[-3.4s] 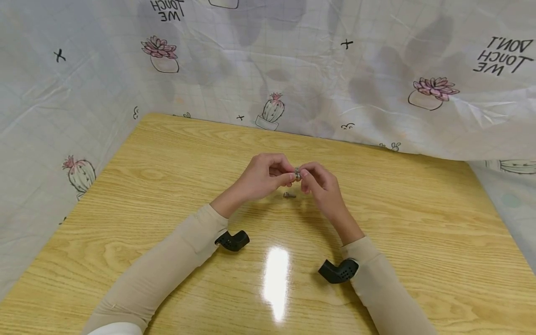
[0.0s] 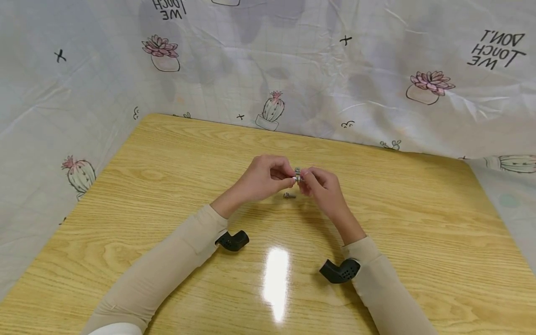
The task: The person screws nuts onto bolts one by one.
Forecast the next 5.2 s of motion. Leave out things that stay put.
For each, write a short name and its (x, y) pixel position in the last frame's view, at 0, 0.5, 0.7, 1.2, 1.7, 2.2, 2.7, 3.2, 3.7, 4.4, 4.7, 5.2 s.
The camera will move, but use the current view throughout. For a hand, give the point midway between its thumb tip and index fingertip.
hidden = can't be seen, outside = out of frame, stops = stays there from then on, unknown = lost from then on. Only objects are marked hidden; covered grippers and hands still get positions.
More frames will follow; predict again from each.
medium silver bolt: (297, 178) (307, 169) (309, 167) (304, 166) (305, 167) (307, 170) stops
silver hex nut: (298, 178) (300, 169) (302, 168) (303, 167) (302, 168) stops
left hand: (293, 182) (296, 171) (299, 170) (299, 170) (300, 169) (297, 173) (300, 173) (299, 171) (300, 172) (299, 172) (301, 175) (296, 174)
right hand: (299, 177) (300, 169) (302, 168) (303, 165) (303, 167) (301, 169) (303, 171) (301, 169) (304, 170) (303, 170) (305, 173) (299, 172)

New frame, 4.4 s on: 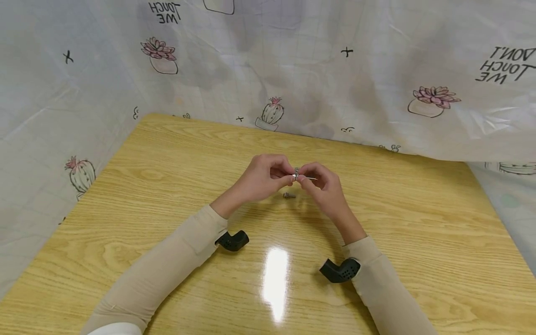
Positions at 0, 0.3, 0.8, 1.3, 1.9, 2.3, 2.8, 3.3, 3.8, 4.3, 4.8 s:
medium silver bolt: (301, 178) (297, 180) (300, 180) (296, 181) (302, 180) (298, 178) (296, 177) (296, 178) (293, 180) (288, 186) (289, 190)
silver hex nut: (296, 177) (296, 180) (294, 178) (296, 181) (296, 178) (295, 177) (291, 176) (290, 177) (287, 179) (283, 186) (283, 189)
left hand: (292, 179) (294, 183) (289, 181) (293, 183) (292, 181) (290, 181) (286, 179) (286, 180) (283, 181) (278, 186) (279, 188)
right hand: (297, 176) (299, 180) (293, 179) (296, 180) (294, 178) (297, 176) (301, 180) (301, 180) (298, 182) (293, 188) (293, 190)

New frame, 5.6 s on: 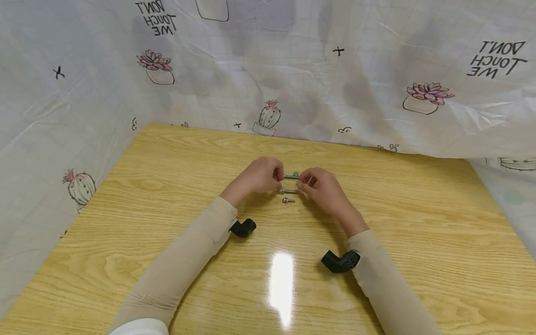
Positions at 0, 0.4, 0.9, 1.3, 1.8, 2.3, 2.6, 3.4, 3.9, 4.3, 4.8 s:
long silver bolt: (291, 177) (291, 177) (291, 177) (291, 177) (285, 174) (282, 174) (283, 174) (287, 170) (289, 167) stops
left hand: (277, 184) (279, 175) (282, 177) (280, 177) (274, 173) (272, 175) (273, 175) (276, 171) (278, 170) (281, 167) (283, 168)
right hand: (296, 184) (297, 174) (296, 173) (297, 173) (295, 173) (292, 176) (294, 177) (298, 169) (297, 168) (298, 166) (302, 165)

